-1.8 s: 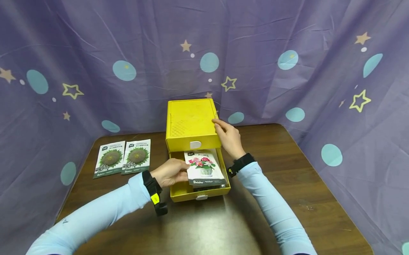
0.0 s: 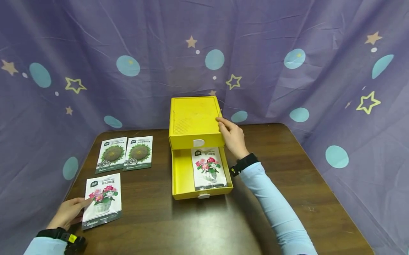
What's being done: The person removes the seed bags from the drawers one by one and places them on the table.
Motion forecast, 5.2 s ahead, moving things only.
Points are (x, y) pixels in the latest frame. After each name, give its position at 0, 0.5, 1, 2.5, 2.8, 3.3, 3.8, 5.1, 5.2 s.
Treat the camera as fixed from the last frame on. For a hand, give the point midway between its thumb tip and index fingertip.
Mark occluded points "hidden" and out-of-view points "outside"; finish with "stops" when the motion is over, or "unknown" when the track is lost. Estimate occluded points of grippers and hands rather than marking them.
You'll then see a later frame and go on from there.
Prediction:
pink flower seed bag: (102, 200) (102, 193) (103, 191) stops
pink flower seed bag: (208, 168) (208, 168) (208, 168) (210, 168) (211, 168) (208, 175) (179, 189) (141, 186) (140, 185)
left hand: (94, 201) (93, 195) (91, 194) (209, 171) (205, 169) (199, 177) (169, 190) (133, 196) (132, 195)

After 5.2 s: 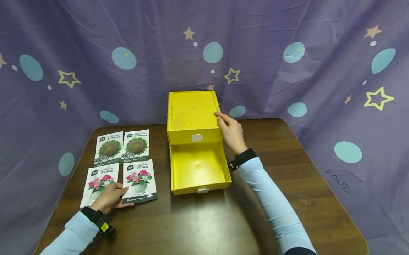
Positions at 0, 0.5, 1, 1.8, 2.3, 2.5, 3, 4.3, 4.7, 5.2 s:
pink flower seed bag: (139, 181) (136, 181) (136, 181) (128, 175) stops
yellow drawer with white handle: (199, 169) (199, 169) (199, 169) (199, 169) (199, 169) (199, 169) (199, 169) (195, 164) (197, 155) (196, 150)
left hand: (130, 191) (124, 189) (122, 191) (181, 129) (184, 131) (183, 131) (184, 130) (184, 130) (189, 135) (186, 136)
right hand: (220, 114) (220, 114) (221, 114) (220, 115) (227, 125) (233, 149) (196, 224) (206, 181) (205, 159) (205, 162)

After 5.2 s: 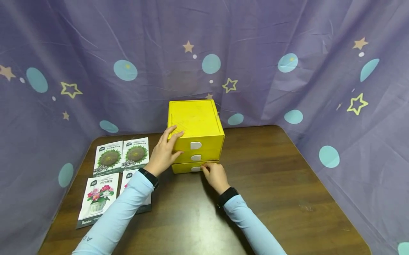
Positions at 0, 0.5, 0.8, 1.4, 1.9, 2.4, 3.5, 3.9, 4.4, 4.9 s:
yellow drawer with white handle: (195, 168) (195, 168) (195, 173) (197, 187) stops
green herb seed bag: hidden hidden (200, 174) (200, 174) (198, 180) (188, 181) (186, 183) (190, 184) (199, 185) (200, 186)
right hand: (204, 168) (203, 170) (204, 181) (210, 209) (212, 192) (202, 195) (192, 186) (188, 182) (193, 182) (193, 178)

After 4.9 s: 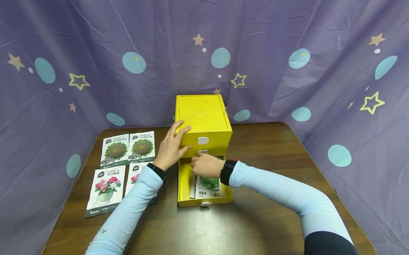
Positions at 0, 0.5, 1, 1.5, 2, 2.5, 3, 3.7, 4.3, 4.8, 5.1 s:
green herb seed bag: (208, 182) (204, 184) (209, 171) (252, 138) (252, 150) stops
right hand: (200, 174) (203, 171) (226, 159) (269, 141) (268, 151) (265, 155) (264, 152) (231, 173) (229, 168) (209, 178) (209, 172)

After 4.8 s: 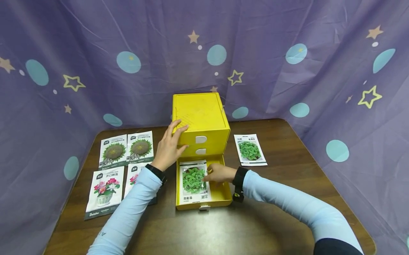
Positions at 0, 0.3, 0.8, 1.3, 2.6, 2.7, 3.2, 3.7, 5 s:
green herb seed bag: (194, 182) (193, 181) (192, 181) (201, 179) (199, 181) (199, 181) (206, 171) (272, 141) (269, 148)
right hand: (208, 176) (208, 171) (205, 186) (216, 170) (213, 175) (214, 180) (227, 167) (286, 135) (274, 132)

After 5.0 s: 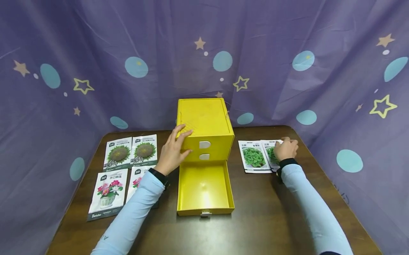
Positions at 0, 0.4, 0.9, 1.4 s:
right hand: (280, 138) (216, 196) (204, 218) unknown

